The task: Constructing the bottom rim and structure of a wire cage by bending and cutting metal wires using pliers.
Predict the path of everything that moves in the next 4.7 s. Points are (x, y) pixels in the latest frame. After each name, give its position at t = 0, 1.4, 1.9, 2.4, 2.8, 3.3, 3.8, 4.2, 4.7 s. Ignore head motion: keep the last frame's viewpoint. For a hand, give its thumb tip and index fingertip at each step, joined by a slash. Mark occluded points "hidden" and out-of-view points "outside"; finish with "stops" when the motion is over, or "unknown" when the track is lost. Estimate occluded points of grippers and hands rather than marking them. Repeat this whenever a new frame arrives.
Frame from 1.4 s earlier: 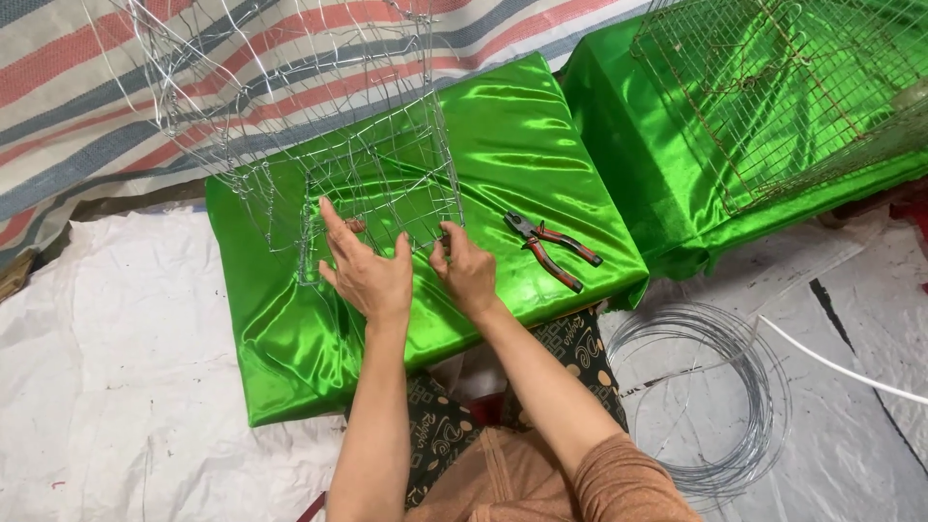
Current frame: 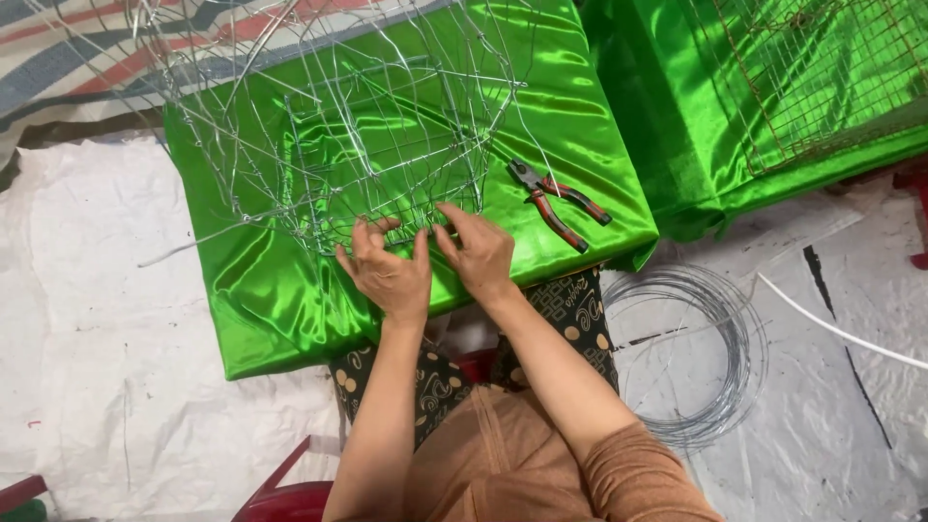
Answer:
unfinished silver wire cage: (355, 116) (366, 115) (354, 115) (349, 119) (342, 116) (337, 115) (340, 116) (352, 113) (391, 116)
left hand: (425, 231)/(369, 222) (375, 265)/(358, 248) (395, 236)/(339, 236) (385, 226)/(327, 239) (387, 233)/(324, 242) (385, 233)/(319, 244) (387, 236)/(318, 243) (409, 263)/(352, 258) unknown
right hand: (431, 227)/(437, 210) (448, 218)/(444, 206) (448, 201)/(455, 184) (455, 191)/(458, 185) (442, 207)/(454, 188) (442, 209)/(448, 190) (441, 210)/(450, 196) (445, 214)/(453, 196) (455, 230)/(461, 211)

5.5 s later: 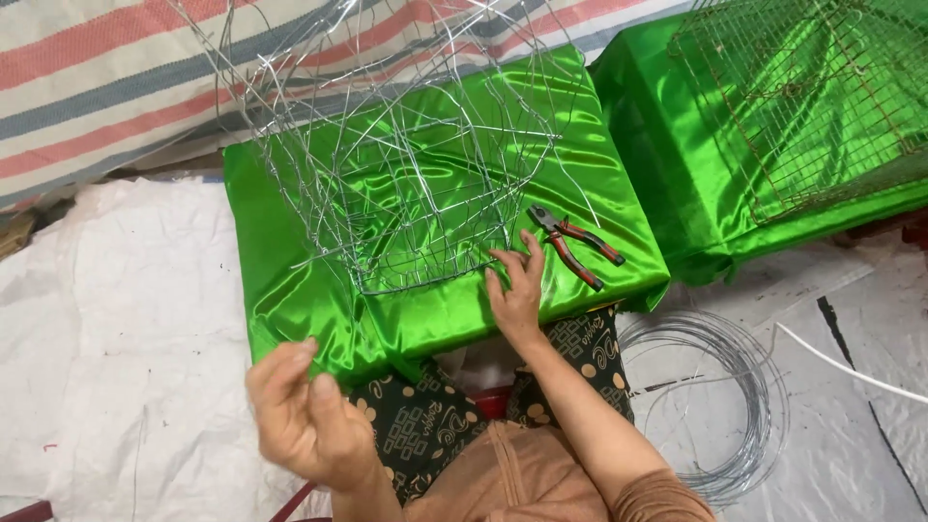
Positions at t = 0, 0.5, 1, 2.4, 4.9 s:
unfinished silver wire cage: (413, 152) (397, 146) (369, 112) (380, 108) (379, 122)
left hand: (325, 377)/(312, 361) (406, 305)/(379, 277) (371, 263)/(359, 249) (377, 227)/(390, 216) (319, 323)/(309, 290)
right hand: (488, 269)/(491, 251) (441, 298)/(435, 286) (423, 237)/(413, 220) (414, 225)/(385, 213) (433, 280)/(421, 270)

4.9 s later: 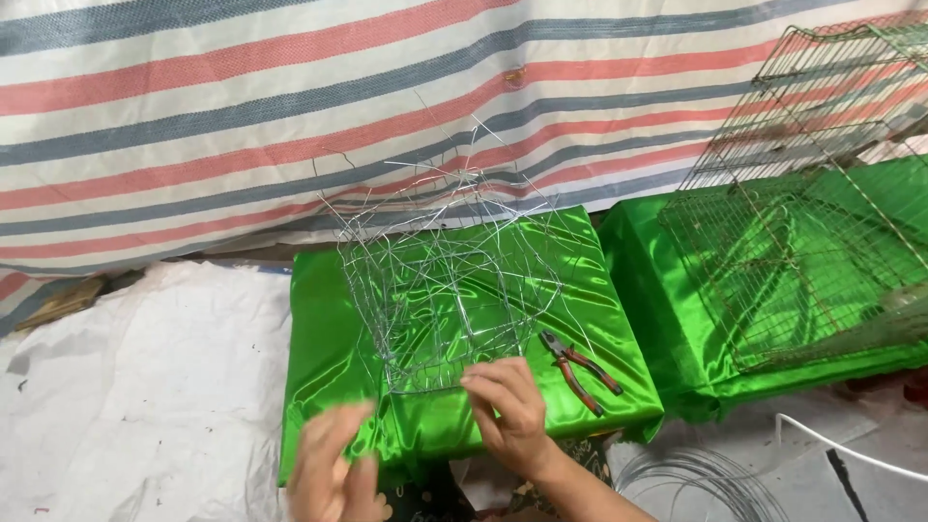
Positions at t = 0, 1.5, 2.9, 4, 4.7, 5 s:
left hand: (389, 414)/(383, 388) (400, 302)/(421, 269) (434, 406)/(423, 378) (450, 375)/(441, 378) (449, 386)/(451, 379) (415, 369)/(426, 351)
right hand: (469, 390)/(463, 382) (445, 310)/(447, 321) (463, 391)/(457, 370) (436, 370)/(441, 354) (445, 362)/(449, 357) (450, 360)/(453, 350)

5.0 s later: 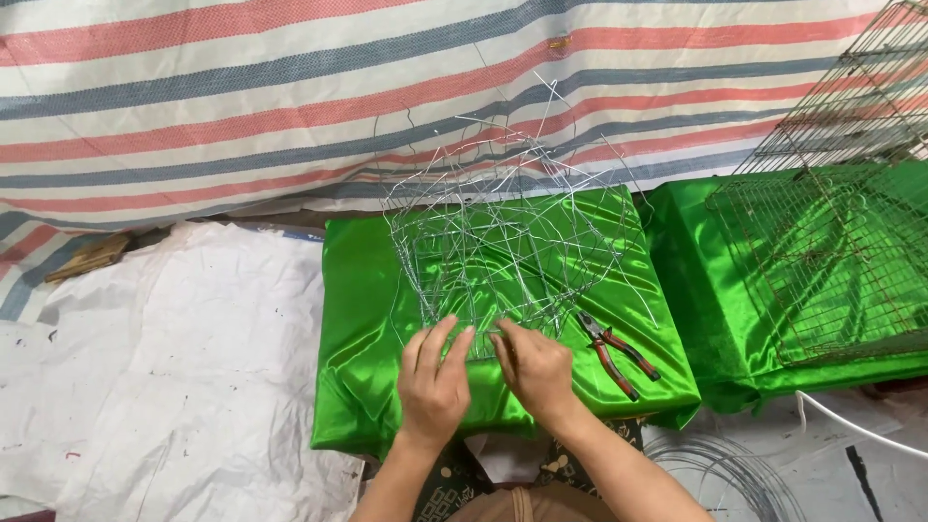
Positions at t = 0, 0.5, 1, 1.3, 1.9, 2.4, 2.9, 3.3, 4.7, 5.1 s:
unfinished silver wire cage: (493, 244) (493, 246) (494, 247) (492, 247) (493, 246) (487, 244) (488, 245) (487, 248) (478, 257) (487, 248)
left hand: (460, 347)/(471, 329) (479, 326)/(483, 307) (486, 325)/(487, 308) (488, 327)/(482, 322) (483, 320)/(486, 310) (423, 340)/(417, 327) (481, 328)/(463, 310) (476, 320)/(466, 313) (443, 382)/(427, 360) (460, 390)/(435, 369)
right hand: (490, 339)/(493, 328) (484, 330)/(496, 320) (494, 339)/(491, 330) (485, 335)/(487, 311) (522, 369)/(510, 353) (518, 362)/(507, 342) (517, 360)/(503, 342) (503, 353)/(489, 342) unknown

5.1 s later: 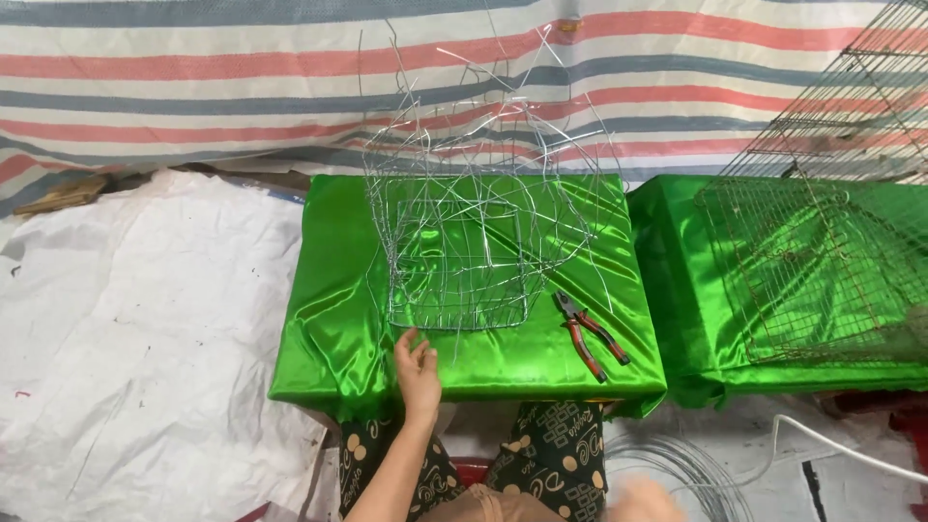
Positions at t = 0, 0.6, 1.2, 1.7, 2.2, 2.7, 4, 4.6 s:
unfinished silver wire cage: (476, 210) (487, 184) (457, 173) (464, 177) (465, 177) (464, 174) (469, 179) (472, 188)
left hand: (433, 350)/(410, 327) (427, 305)/(426, 301) (415, 313)/(417, 310) (426, 313)/(430, 303) (432, 316)/(430, 303) (429, 310)/(428, 304) (434, 315)/(435, 301) (446, 303)/(451, 287)
right hand: (517, 447)/(517, 427) (514, 319)/(493, 319) (504, 299)/(492, 299) (512, 296)/(498, 301) (510, 299)/(498, 304) (508, 303)/(496, 305) (509, 313)/(497, 307) (517, 305)/(505, 297)

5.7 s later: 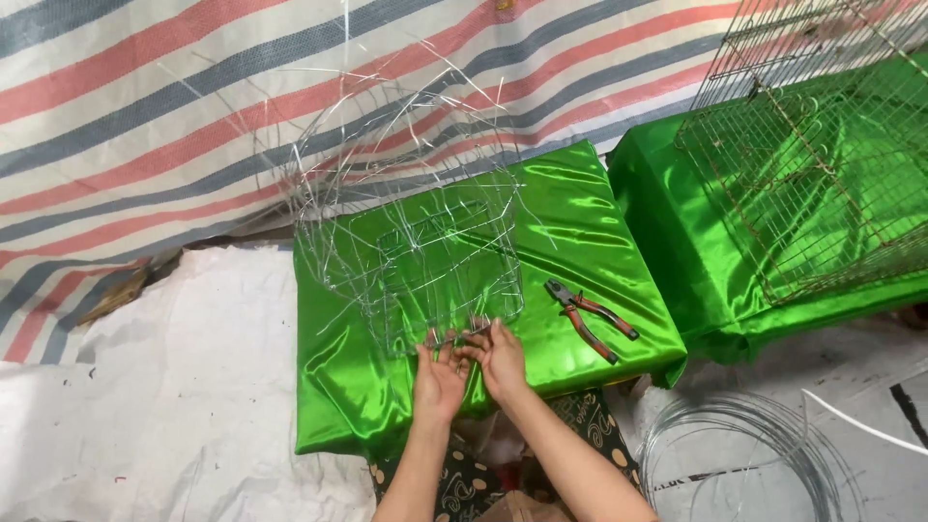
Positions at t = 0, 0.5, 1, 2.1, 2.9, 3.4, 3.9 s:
left hand: (414, 345)/(433, 334) (418, 347)/(437, 341) (417, 351)/(441, 341) (414, 353)/(427, 330) (379, 364)/(369, 349) (379, 282)/(358, 281) (375, 288)/(366, 287)

